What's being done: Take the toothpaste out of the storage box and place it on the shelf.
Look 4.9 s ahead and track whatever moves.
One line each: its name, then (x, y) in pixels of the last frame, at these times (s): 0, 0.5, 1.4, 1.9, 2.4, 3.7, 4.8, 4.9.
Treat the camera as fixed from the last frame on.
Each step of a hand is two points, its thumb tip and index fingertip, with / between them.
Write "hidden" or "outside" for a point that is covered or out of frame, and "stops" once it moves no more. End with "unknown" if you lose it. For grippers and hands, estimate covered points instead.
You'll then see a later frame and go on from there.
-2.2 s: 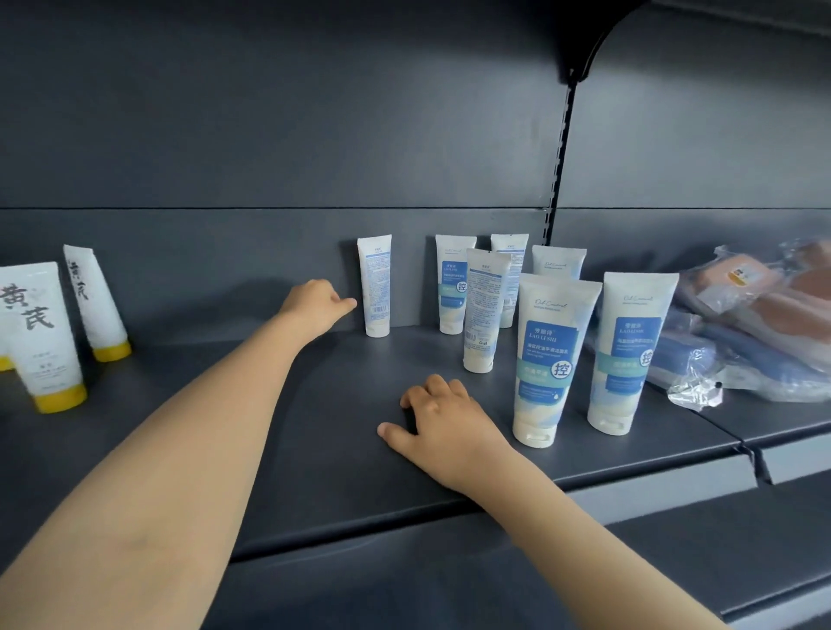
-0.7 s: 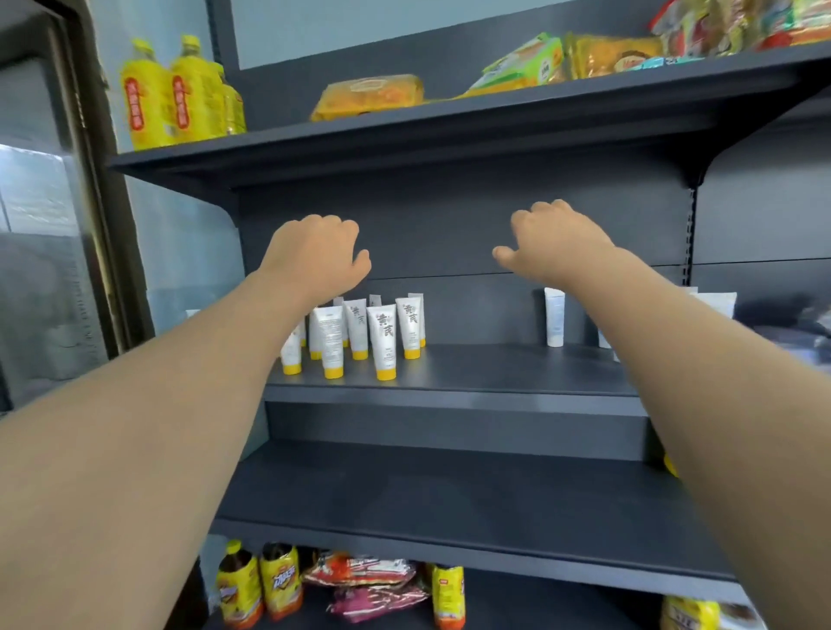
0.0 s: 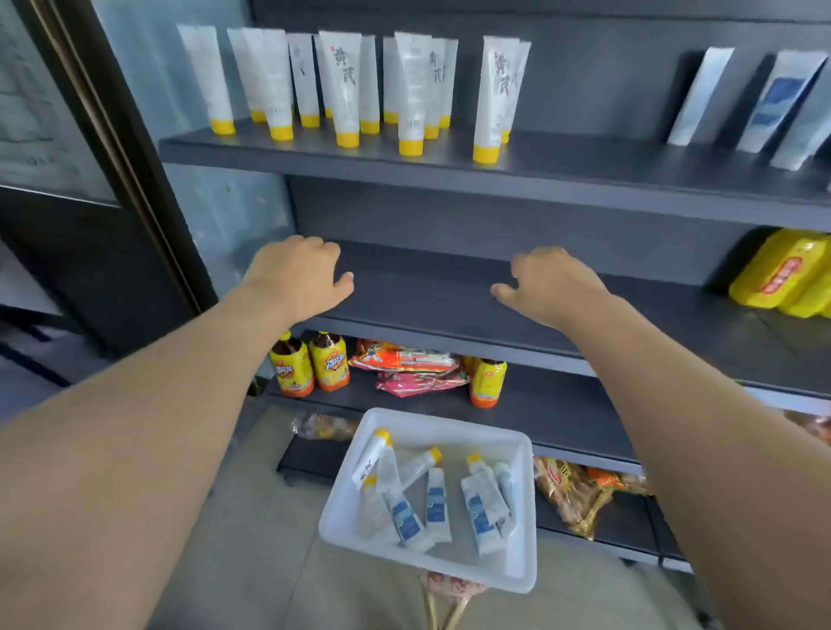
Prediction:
white tube with blue label: (406, 521) (406, 521) (406, 521) (419, 504) (401, 473) (442, 354) (825, 108) outside
white tube with blue label: (436, 504) (436, 504) (436, 504) (436, 504) (435, 504) (515, 389) outside outside
left hand: (351, 264)/(326, 257) (372, 419)/(356, 418) (410, 526)/(419, 513) (410, 509)/(415, 497) (408, 477)/(402, 474) (449, 352)/(451, 341) outside/(827, 68) outside
right hand: (496, 279)/(520, 275) (471, 434)/(487, 429) (454, 524)/(465, 530) (432, 526)/(444, 531) (434, 520)/(448, 525) (527, 364)/(541, 376) outside outside

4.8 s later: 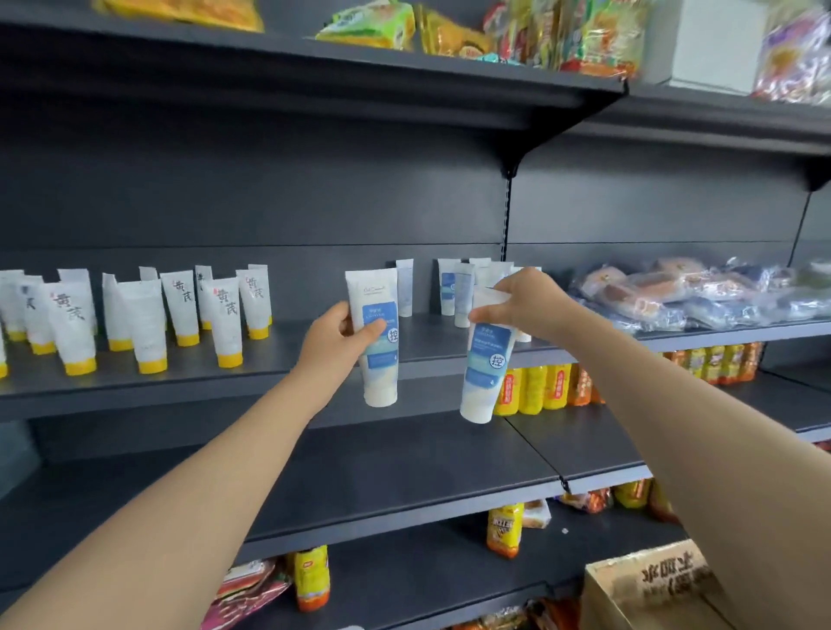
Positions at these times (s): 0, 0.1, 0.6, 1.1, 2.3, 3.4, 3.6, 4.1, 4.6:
white tube with blue label: (377, 335) (385, 316) (400, 293) (405, 291) (408, 297) (428, 307) (427, 308) stops
white tube with blue label: (487, 356) (487, 335) (461, 267) (431, 272) (418, 276) stops
left hand: (380, 317)/(374, 312) (389, 298)/(383, 293) (405, 281)/(402, 275) (405, 283)/(404, 276) (408, 290)/(408, 280) (432, 304)/(429, 299) (432, 310)/(427, 304) (414, 329)/(406, 331) (352, 294)/(334, 297)
right hand: (466, 313)/(495, 317) (468, 294)/(497, 299) (450, 241)/(467, 244) (422, 257)/(425, 255) (418, 259)/(417, 257) (459, 349)/(461, 356) (459, 349)/(461, 356) (457, 348)/(463, 359) (452, 311)/(460, 307)

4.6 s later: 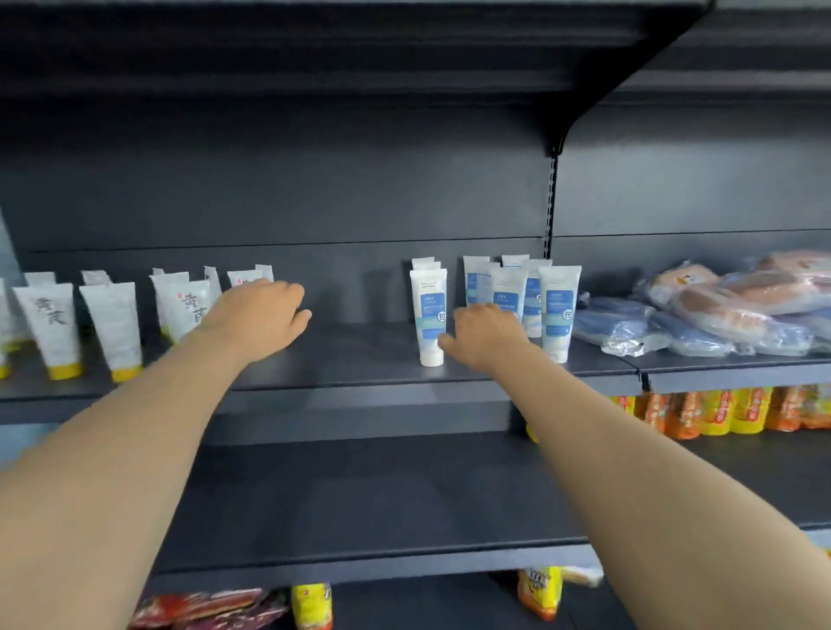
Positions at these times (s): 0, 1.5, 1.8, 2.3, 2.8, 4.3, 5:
left hand: (309, 302)/(291, 305) outside outside outside outside outside outside
right hand: (442, 324)/(460, 318) (1, 472)/(94, 423) (117, 621)/(175, 581) outside outside outside outside

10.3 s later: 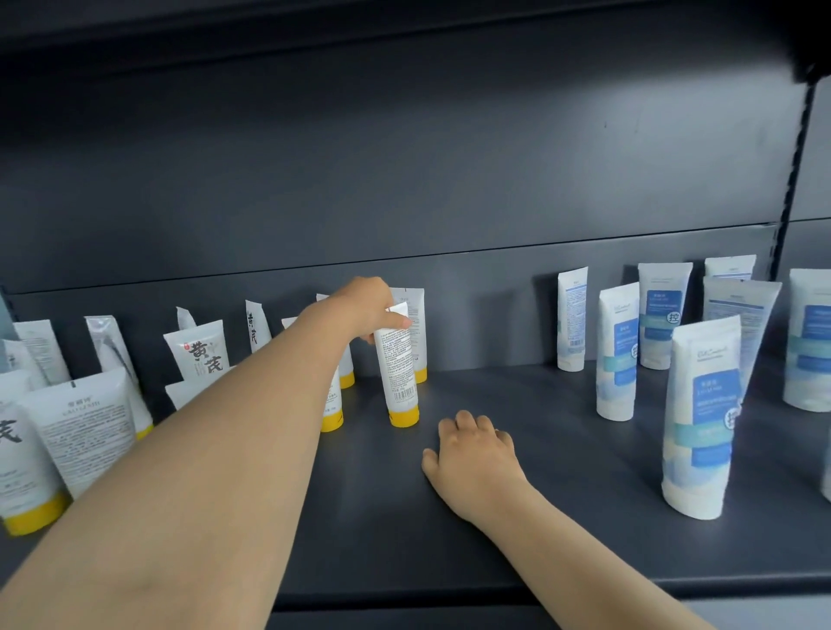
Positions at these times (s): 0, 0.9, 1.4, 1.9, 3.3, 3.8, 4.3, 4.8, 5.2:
left hand: (409, 323)/(384, 331) (172, 228)/(83, 269) outside unknown
right hand: (427, 444)/(444, 430) (384, 340)/(422, 344) (249, 240)/(334, 252) unknown

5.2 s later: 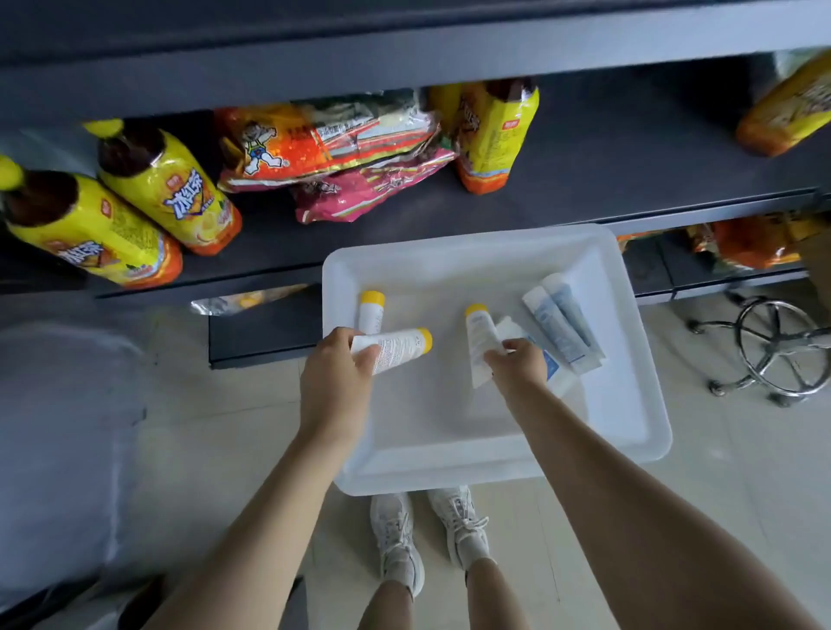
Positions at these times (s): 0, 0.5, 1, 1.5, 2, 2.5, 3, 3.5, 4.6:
white tube with yellow cap: (392, 349) (520, 240) hidden hidden hidden hidden hidden hidden hidden
white tube with yellow cap: (483, 344) (725, 256) hidden hidden hidden hidden hidden hidden hidden
left hand: (368, 339)/(357, 335) (613, 156)/(592, 133) unknown
right hand: (490, 355)/(491, 353) (776, 203)/(797, 243) unknown

